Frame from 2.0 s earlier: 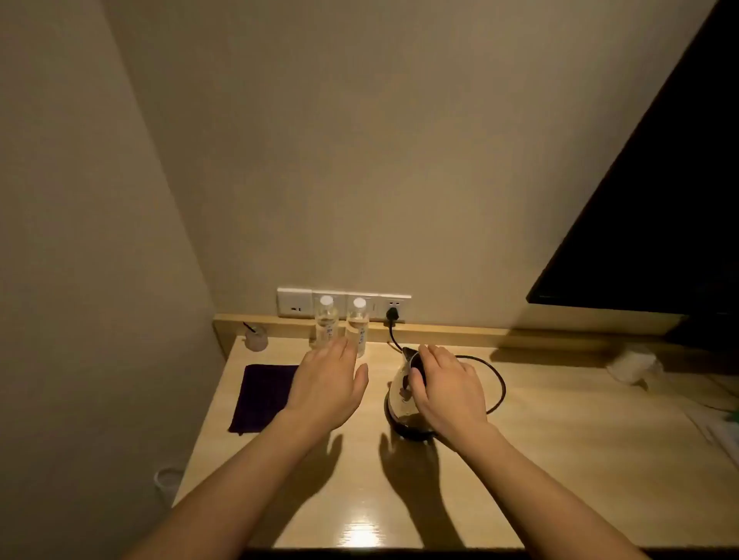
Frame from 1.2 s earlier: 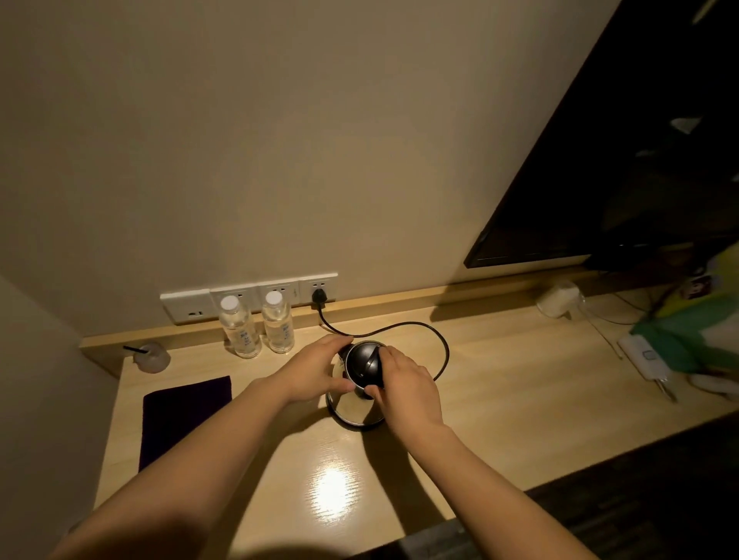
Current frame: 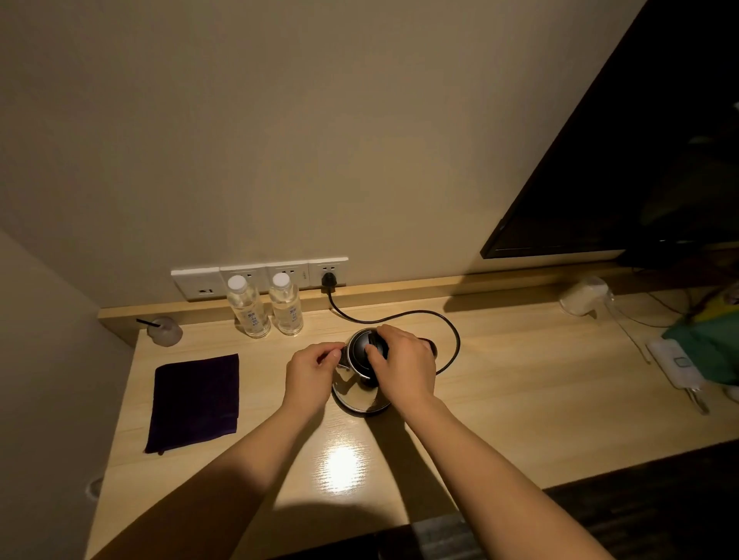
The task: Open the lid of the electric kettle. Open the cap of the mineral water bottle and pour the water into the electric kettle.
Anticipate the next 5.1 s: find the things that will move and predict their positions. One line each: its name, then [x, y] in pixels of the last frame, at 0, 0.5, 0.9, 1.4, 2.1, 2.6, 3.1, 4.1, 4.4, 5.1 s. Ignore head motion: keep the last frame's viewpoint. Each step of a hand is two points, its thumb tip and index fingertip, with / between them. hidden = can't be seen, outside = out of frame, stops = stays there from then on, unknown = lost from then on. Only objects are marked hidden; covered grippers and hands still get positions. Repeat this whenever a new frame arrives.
black electric kettle lid: [368, 350] [381, 343] [407, 338] [419, 336] stops
clear plastic water bottle: [248, 309] [248, 309] [248, 309] [248, 309] [248, 309] [250, 313] [243, 354] [244, 366] [242, 367] [257, 368]
white bottle cap: [237, 282] [237, 282] [237, 282] [237, 282] [237, 282] hidden hidden [230, 334] [223, 329] [209, 367]
left hand: [333, 351]/[341, 344] [333, 354]/[341, 344] [332, 354]/[341, 344] [332, 354]/[341, 345] [242, 299]/[229, 284] [225, 294]/[234, 281] [214, 337]/[225, 312] [228, 338]/[238, 321] [232, 323]/[219, 325] [212, 377]/[205, 365]
right hand: [372, 341]/[377, 327] [389, 334]/[387, 314] [426, 323]/[401, 303] [433, 318]/[419, 301] [309, 335]/[300, 296] [250, 343]/[250, 310] [225, 349]/[233, 313] [222, 367]/[234, 327] [218, 366]/[231, 329] [225, 372]/[241, 335]

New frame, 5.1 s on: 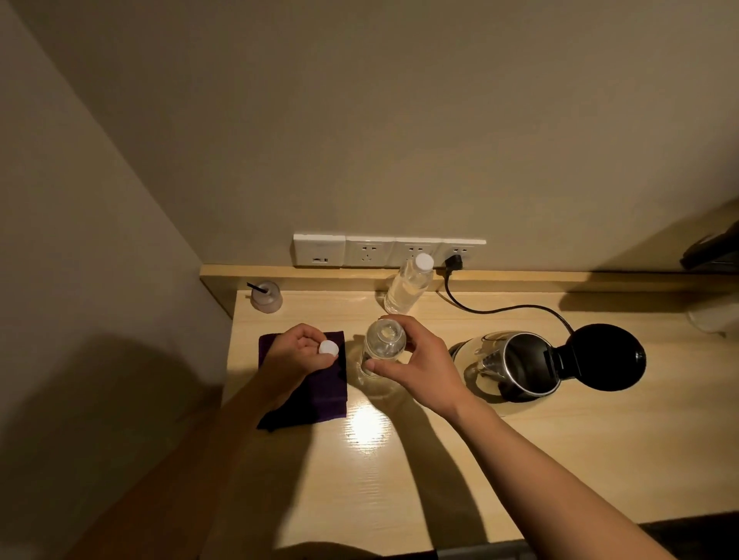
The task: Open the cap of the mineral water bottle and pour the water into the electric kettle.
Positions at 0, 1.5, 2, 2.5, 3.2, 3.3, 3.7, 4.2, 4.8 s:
clear plastic water bottle: [382, 357] [458, 354] [468, 359] [479, 367] [466, 385] [468, 386] [466, 389] [461, 388] [454, 383]
white bottle cap: [328, 349] [321, 365] stops
left hand: [337, 362]/[325, 347] [481, 378]/[464, 334] [492, 397]/[471, 360] [503, 404]/[493, 351] [499, 415]/[473, 389] [501, 416]/[473, 392] [493, 416]/[473, 400] [492, 416]/[467, 399] [479, 408]/[457, 393]
right hand: [369, 365]/[381, 323] [453, 385]/[487, 314] [486, 443]/[524, 419] [480, 436]/[518, 416] [485, 433]/[522, 412] stops

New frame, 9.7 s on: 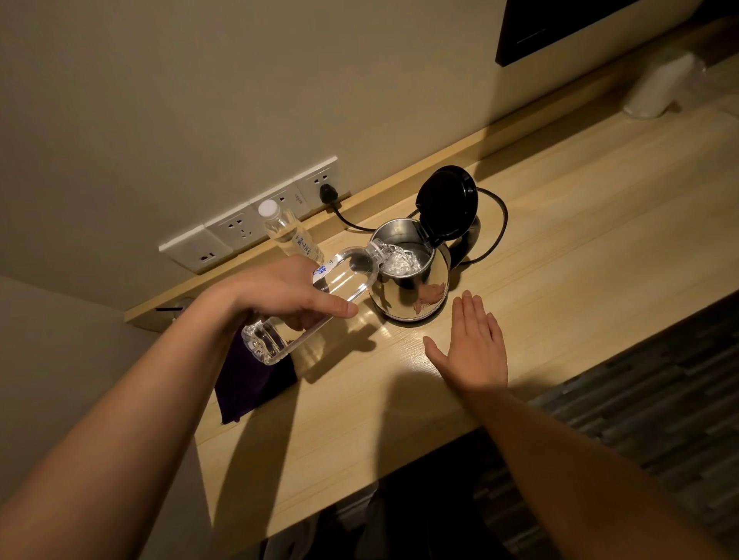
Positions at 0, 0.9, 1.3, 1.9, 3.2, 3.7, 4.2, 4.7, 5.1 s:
clear plastic water bottle: [312, 301] [308, 300] [308, 299] [309, 295] [310, 287] [310, 276] [316, 260] [320, 251] [322, 249]
left hand: [354, 308]/[336, 308] [350, 308]/[333, 306] [349, 305]/[335, 303] [352, 301]/[328, 307] [353, 299]/[320, 304] [355, 294]/[311, 297] [359, 283]/[316, 276] [361, 281]/[314, 268] [357, 279]/[316, 260]

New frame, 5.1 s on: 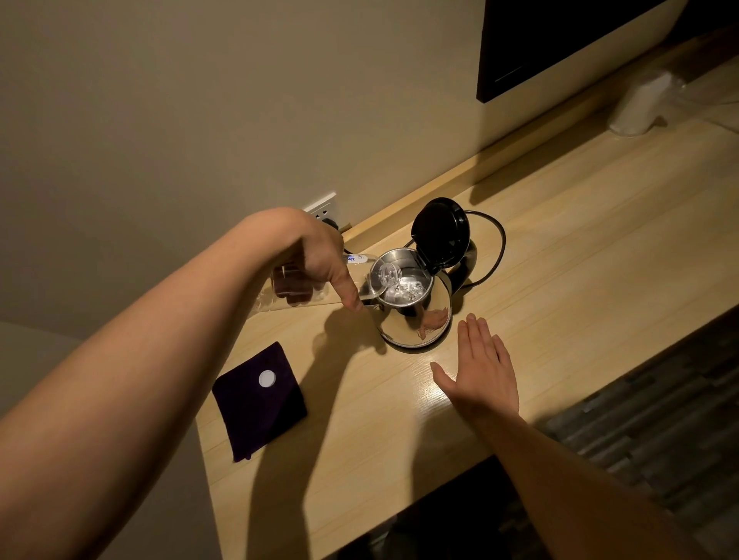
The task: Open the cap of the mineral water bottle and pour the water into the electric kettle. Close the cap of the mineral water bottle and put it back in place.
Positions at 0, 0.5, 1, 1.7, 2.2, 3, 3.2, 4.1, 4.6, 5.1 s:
clear plastic water bottle: [323, 284] [327, 286] [328, 325] [276, 358] [283, 361] [247, 359] [246, 359] [222, 365] [176, 391] [204, 300]
white bottle cap: [267, 379] [267, 379] [267, 379] [267, 379] [270, 377] [192, 313] [183, 309] [158, 302] [112, 308] [183, 274]
left hand: [358, 312]/[319, 295] [358, 314]/[320, 294] [367, 331]/[346, 329] [303, 393]/[270, 341] [276, 379]/[263, 366] [199, 324]/[184, 303] [194, 317]/[172, 300] [159, 306]/[156, 282] [99, 303]/[128, 282] [181, 276]/[188, 258]
right hand: [437, 359]/[468, 321] [437, 360]/[467, 320] [451, 349]/[466, 324] [253, 364]/[263, 321] [267, 362]/[266, 323] [212, 356]/[224, 314] [206, 350]/[218, 312] [171, 338]/[183, 321] [136, 331]/[139, 357] [262, 317]/[254, 311]

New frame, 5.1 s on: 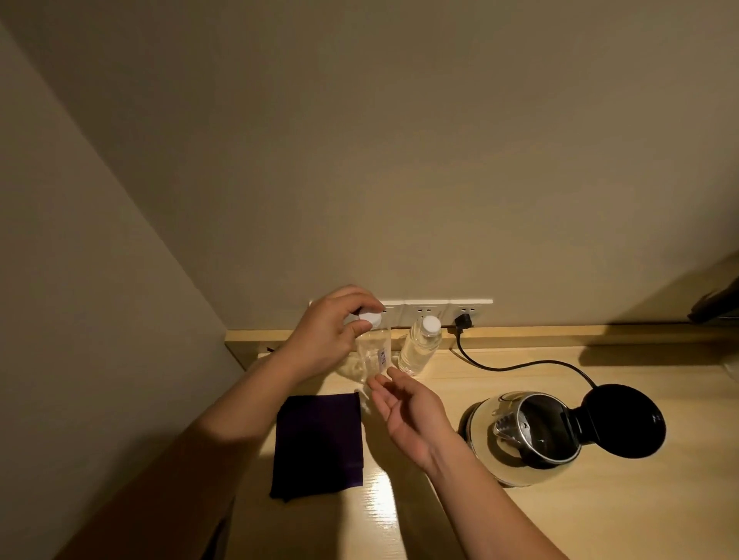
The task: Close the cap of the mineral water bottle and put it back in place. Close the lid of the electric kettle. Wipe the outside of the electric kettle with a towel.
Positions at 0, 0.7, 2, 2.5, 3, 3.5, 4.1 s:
black electric kettle lid: [624, 421] [624, 421] [620, 422] [559, 430] [546, 427] [553, 429] [553, 429]
left hand: [367, 321]/[381, 308] [374, 326]/[392, 320] [531, 414]/[561, 417] [543, 392]/[546, 425] [527, 415]/[513, 399] [435, 395]/[422, 389] [300, 428]/[274, 437]
right hand: [389, 381]/[381, 370] [376, 372]/[369, 364] [624, 457]/[642, 385] [563, 456]/[551, 388] [545, 465]/[538, 398] [479, 426]/[478, 383] [352, 426]/[362, 432]

